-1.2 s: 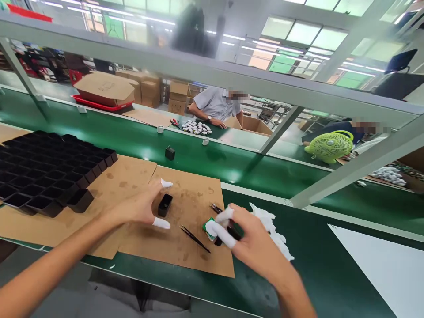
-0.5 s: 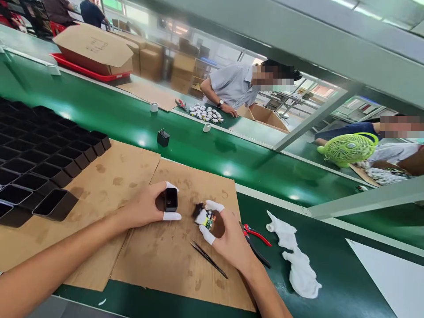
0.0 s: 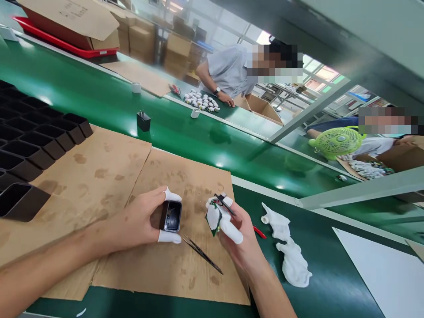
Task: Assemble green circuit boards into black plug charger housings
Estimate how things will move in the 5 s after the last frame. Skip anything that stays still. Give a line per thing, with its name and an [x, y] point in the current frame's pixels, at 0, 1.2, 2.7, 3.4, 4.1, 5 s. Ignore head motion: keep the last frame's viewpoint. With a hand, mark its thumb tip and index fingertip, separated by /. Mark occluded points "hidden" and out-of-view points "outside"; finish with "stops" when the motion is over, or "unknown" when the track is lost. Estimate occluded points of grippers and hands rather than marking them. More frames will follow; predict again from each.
black charger housing: [170, 216] [178, 240] stops
green circuit board with plug cap: [217, 214] [198, 244] [194, 240] [205, 242] [196, 243] [195, 241]
left hand: [184, 237]/[179, 209] [192, 255]/[192, 224] [190, 249]/[189, 228] [192, 249]/[191, 223] [184, 251]/[189, 225] [184, 249]/[188, 225]
right hand: [215, 217]/[207, 203] [182, 285]/[196, 225] [179, 269]/[192, 222] [195, 273]/[207, 220] [181, 269]/[194, 222] [180, 261]/[191, 220]

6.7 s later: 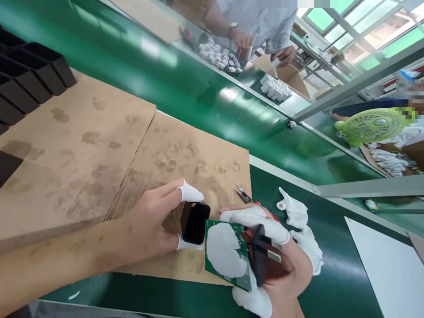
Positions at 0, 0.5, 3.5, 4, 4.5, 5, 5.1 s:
black charger housing: [195, 222] [189, 224] hidden hidden [196, 179] [213, 180] [216, 181]
green circuit board with plug cap: [233, 254] [213, 236] hidden hidden [214, 172] [235, 158] [227, 154]
right hand: [218, 294]/[243, 224] [199, 256]/[220, 212] unknown

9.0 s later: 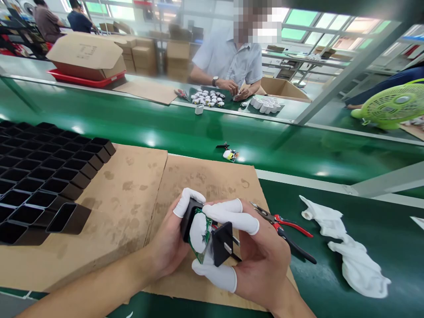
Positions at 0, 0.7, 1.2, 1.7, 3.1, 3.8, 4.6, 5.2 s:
green circuit board with plug cap: [209, 238] [204, 235] [203, 233] [205, 232] [207, 233] [204, 232] [202, 230] [197, 220]
right hand: [190, 264]/[207, 215] [187, 253]/[199, 216] [188, 247]/[199, 214] [195, 239]/[197, 213] [192, 248]/[204, 212] [194, 243]/[201, 211] [192, 236]/[197, 211] [197, 222]/[193, 201]

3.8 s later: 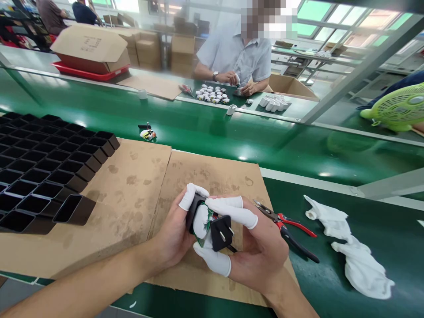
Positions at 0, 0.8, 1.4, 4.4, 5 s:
green circuit board with plug cap: [211, 227] [209, 226] [204, 215] hidden hidden
right hand: [199, 238]/[209, 206] [198, 231]/[204, 206] [203, 217]/[200, 196] unknown

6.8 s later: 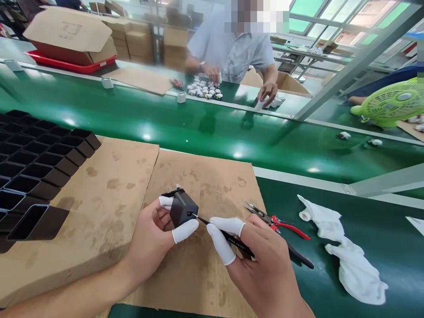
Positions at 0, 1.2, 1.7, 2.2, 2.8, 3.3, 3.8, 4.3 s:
black charger housing: [184, 210] [181, 205] [180, 207] [180, 209] [177, 194] [187, 206] [185, 207] [184, 209]
green circuit board with plug cap: [173, 193] [168, 185] [168, 188] [168, 189] [167, 181] [178, 187] [174, 188] [172, 190]
black tweezers: [227, 236] [210, 229] [209, 228] [210, 230] [235, 219] [224, 230] [213, 229] [210, 230]
left hand: [199, 225]/[185, 208] [186, 213]/[177, 192] [187, 215]/[176, 199] [188, 217]/[176, 200] [187, 204]/[174, 189] [199, 222]/[185, 200] [195, 218]/[183, 202] [191, 216]/[183, 200]
right hand: [219, 221]/[211, 234] [203, 218]/[190, 203] [201, 222]/[189, 215] [201, 224]/[187, 215] [229, 214]/[214, 210] [214, 224]/[198, 223] [207, 221]/[211, 233] [203, 221]/[204, 238]

